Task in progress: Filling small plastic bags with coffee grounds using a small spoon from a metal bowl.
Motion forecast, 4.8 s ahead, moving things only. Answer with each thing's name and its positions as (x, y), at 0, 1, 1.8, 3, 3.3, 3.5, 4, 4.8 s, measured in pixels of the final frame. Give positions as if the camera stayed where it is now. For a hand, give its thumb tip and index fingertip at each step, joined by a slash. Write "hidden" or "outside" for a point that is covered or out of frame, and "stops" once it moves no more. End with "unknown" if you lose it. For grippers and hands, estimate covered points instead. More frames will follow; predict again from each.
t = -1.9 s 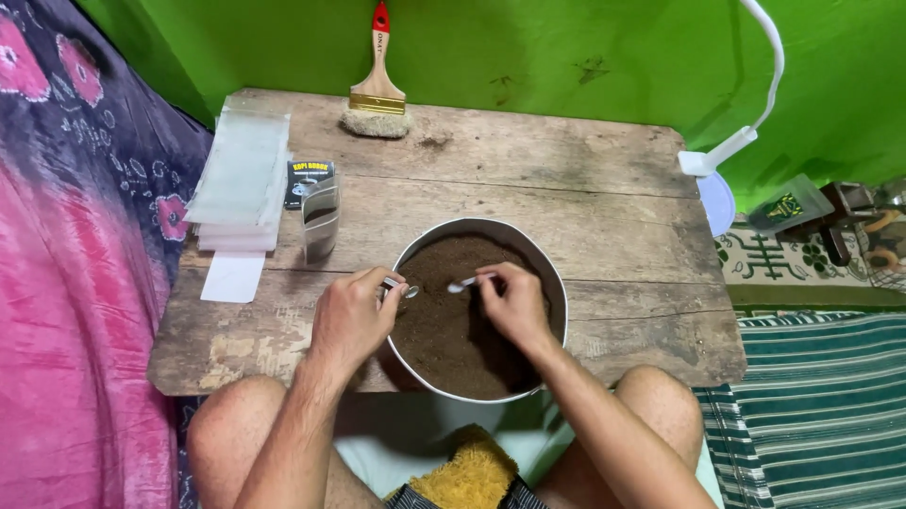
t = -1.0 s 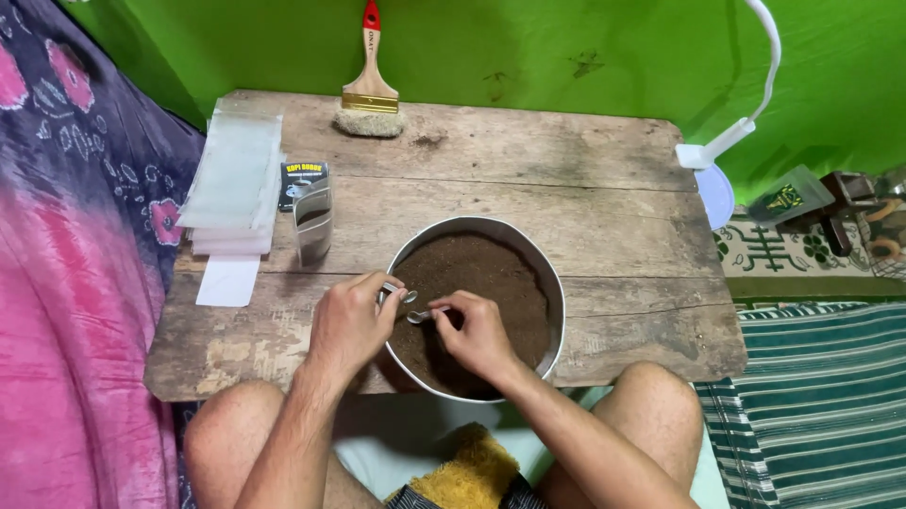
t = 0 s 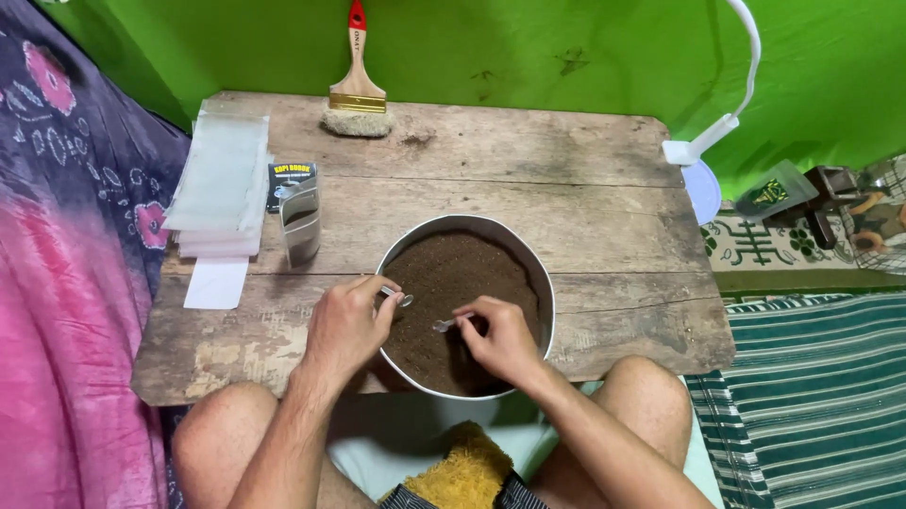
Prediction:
small white plastic spoon: (449, 322) (433, 352) (468, 307) (467, 345) (508, 294) (495, 343) (498, 350) (518, 322)
right hand: (465, 324)/(455, 317) (444, 355)/(438, 349) (485, 310)/(476, 303) (486, 343)/(478, 339) (527, 307)/(520, 305) (508, 358)/(504, 357) (515, 354)/(510, 350) (533, 320)/(528, 319)

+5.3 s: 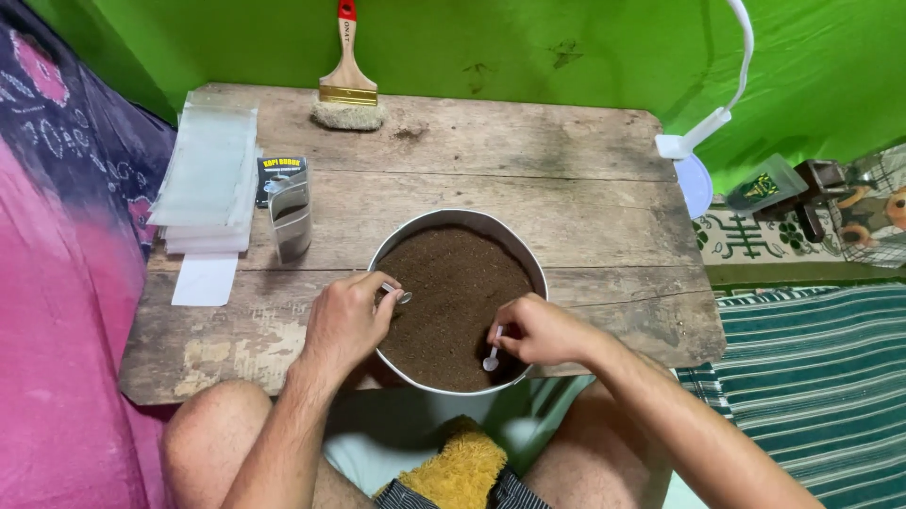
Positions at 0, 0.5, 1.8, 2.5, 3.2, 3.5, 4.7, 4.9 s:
small white plastic spoon: (494, 352) (493, 305) (447, 275) (442, 257) (456, 280) (456, 303) (448, 245) (418, 310)
right hand: (504, 348)/(500, 346) (507, 295)/(501, 297) (463, 267)/(454, 261) (463, 254)/(455, 246) (475, 279)/(466, 273) (472, 320)/(465, 319) (462, 260)/(456, 259) (436, 324)/(430, 321)

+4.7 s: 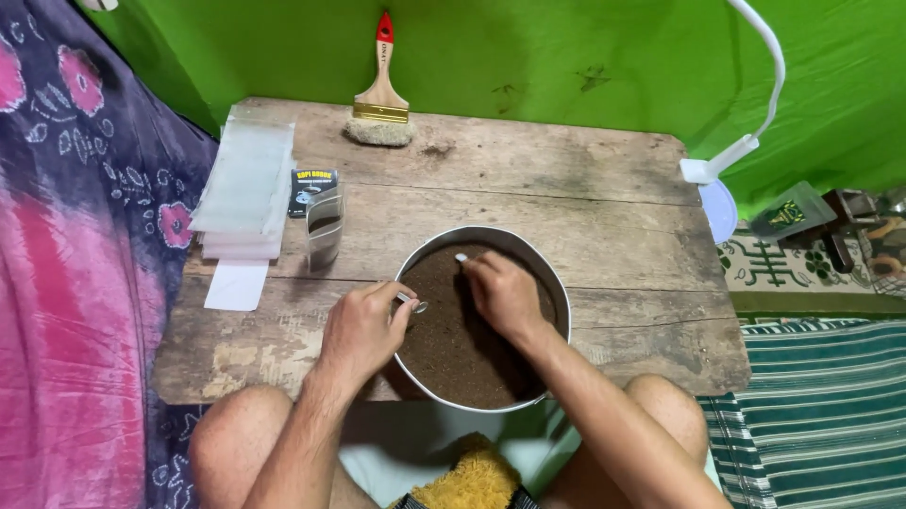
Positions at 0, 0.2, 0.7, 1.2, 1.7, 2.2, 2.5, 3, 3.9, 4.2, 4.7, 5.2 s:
small shiny spoon: (413, 303) (414, 304) (413, 303) (410, 305) (411, 307) (413, 306) (413, 308) (415, 307) (420, 315) (433, 327) (434, 331) (416, 324)
small white plastic spoon: (462, 259) (430, 322) (443, 312) (484, 281) (523, 278) (508, 337) (498, 297) (520, 305) (507, 296) (503, 304) (496, 317) (531, 302)
left hand: (408, 307)/(410, 302) (407, 308)/(411, 303) (408, 306)/(410, 301) (406, 309)/(408, 304) (406, 311)/(408, 306) (407, 310)/(409, 305) (408, 312)/(410, 306) (409, 312)/(411, 306) (417, 318)/(411, 323) (427, 331)/(422, 336) (425, 328)/(425, 330) (410, 325)/(408, 326)
right hand: (475, 274)/(469, 273) (447, 337)/(442, 334) (467, 328)/(458, 321) (498, 300)/(492, 294) (531, 292)/(528, 287) (513, 358)/(510, 353) (510, 315)/(506, 311) (533, 305)/(526, 298) (520, 307)/(511, 302) (499, 325)/(498, 326) (512, 321)/(506, 318) (545, 306)/(541, 300)

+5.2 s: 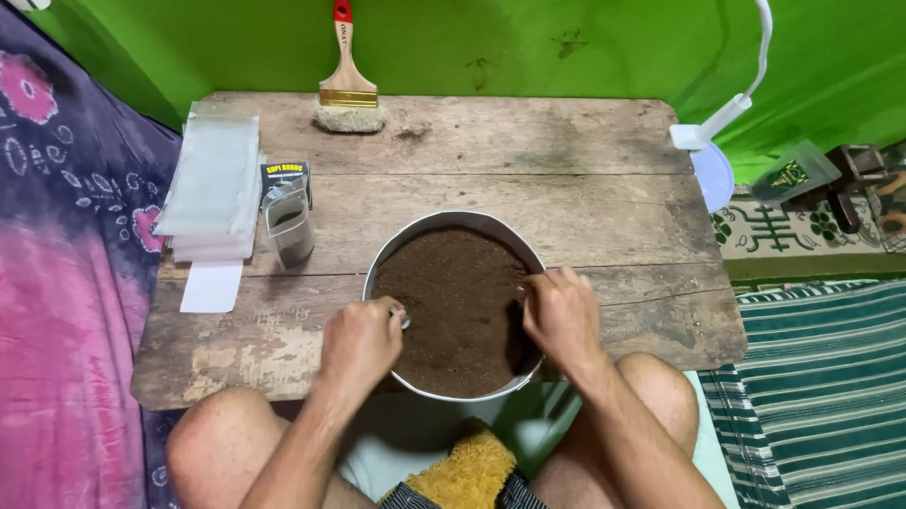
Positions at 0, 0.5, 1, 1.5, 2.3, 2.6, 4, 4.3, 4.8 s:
small shiny spoon: (403, 320) (404, 303) (404, 287) (404, 272) (411, 260) hidden hidden hidden hidden
small white plastic spoon: (521, 291) (517, 273) (498, 274) (486, 270) (460, 256) (439, 242) hidden hidden hidden
left hand: (397, 320)/(396, 322) (388, 297)/(389, 298) (391, 291)/(396, 287) (400, 285)/(404, 289) (411, 277)/(414, 276) (416, 290)/(420, 293) (423, 318)/(423, 319) (407, 324)/(407, 327) (421, 332)/(422, 339)
right hand: (535, 294)/(531, 289) (526, 280)/(521, 277) (494, 291)/(487, 291) (496, 285)/(486, 282) (464, 287)/(462, 290) (453, 255)/(447, 257) (483, 317)/(475, 314) (502, 316)/(498, 315) (487, 327)/(484, 327)

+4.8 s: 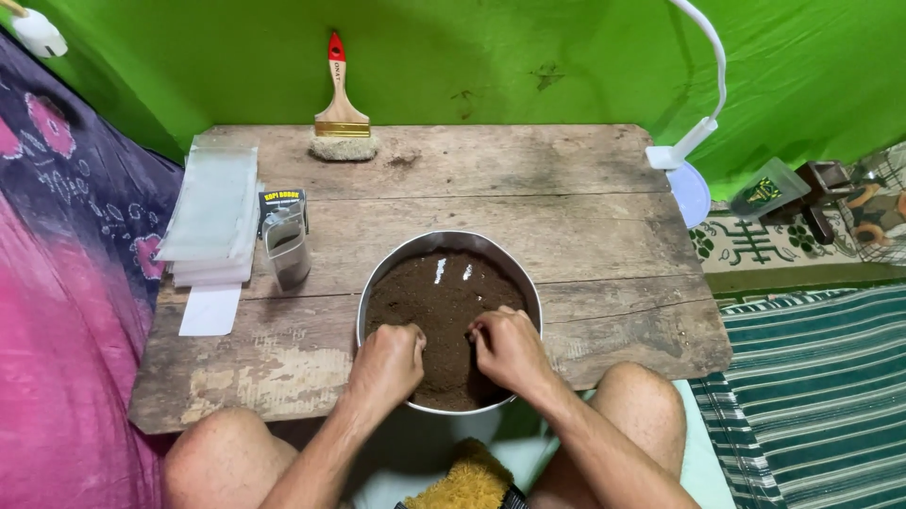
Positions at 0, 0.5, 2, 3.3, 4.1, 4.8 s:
small shiny spoon: hidden hidden (426, 377) (405, 377) (443, 360) (465, 378)
small white plastic spoon: hidden hidden hidden (455, 379) (478, 366) (498, 355)
left hand: (416, 345)/(417, 352) (386, 355)/(387, 358) (420, 386)/(420, 378) (399, 366)/(398, 358) (441, 367)/(437, 364) (458, 372)/(454, 371)
right hand: (480, 338)/(478, 338) (507, 342)/(505, 333) (471, 345)/(476, 348) (471, 383)/(474, 381) (489, 353)/(494, 350) (513, 355)/(515, 356)

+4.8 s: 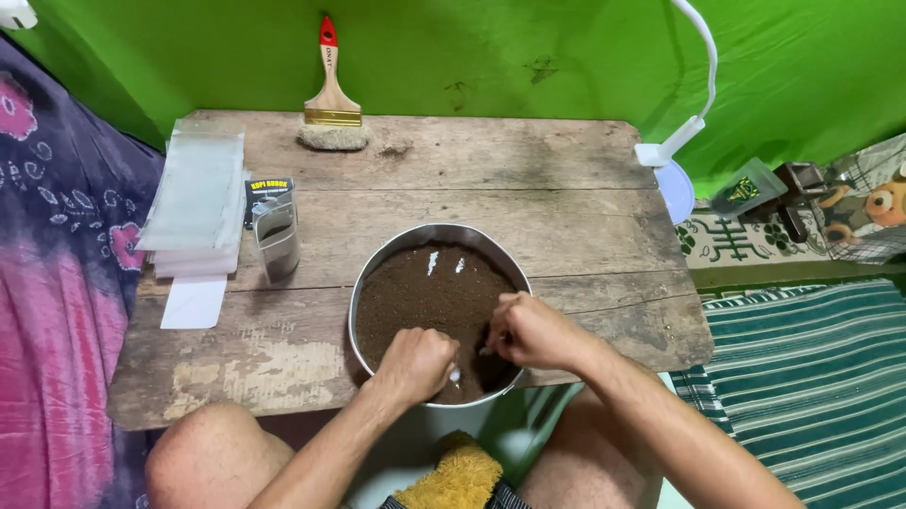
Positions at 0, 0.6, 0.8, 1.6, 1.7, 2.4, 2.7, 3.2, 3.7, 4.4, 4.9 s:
small shiny spoon: (453, 372) (437, 346) (436, 383) (417, 377) (415, 383) hidden hidden hidden hidden hidden hidden
small white plastic spoon: (487, 348) (472, 381) (479, 328) (452, 355) (451, 359) (442, 392) (434, 335) (511, 275) (501, 286) hidden hidden
left hand: (447, 366)/(443, 365) (434, 356)/(433, 354) (435, 380)/(430, 376) (415, 379)/(410, 376) (413, 378)/(407, 368) (399, 340)/(396, 337) (388, 342)/(384, 341) (365, 307)/(362, 307) (368, 308)/(364, 312) (397, 315)/(395, 318) (387, 321)/(386, 324)
right hand: (502, 348)/(504, 349) (479, 377)/(477, 376) (489, 336)/(493, 334) (463, 348)/(467, 351) (469, 341)/(471, 340) (453, 390)/(456, 390) (452, 343)/(458, 343) (525, 279)/(519, 271) (514, 288)/(507, 279) (477, 304)/(471, 302) (493, 307)/(488, 301)

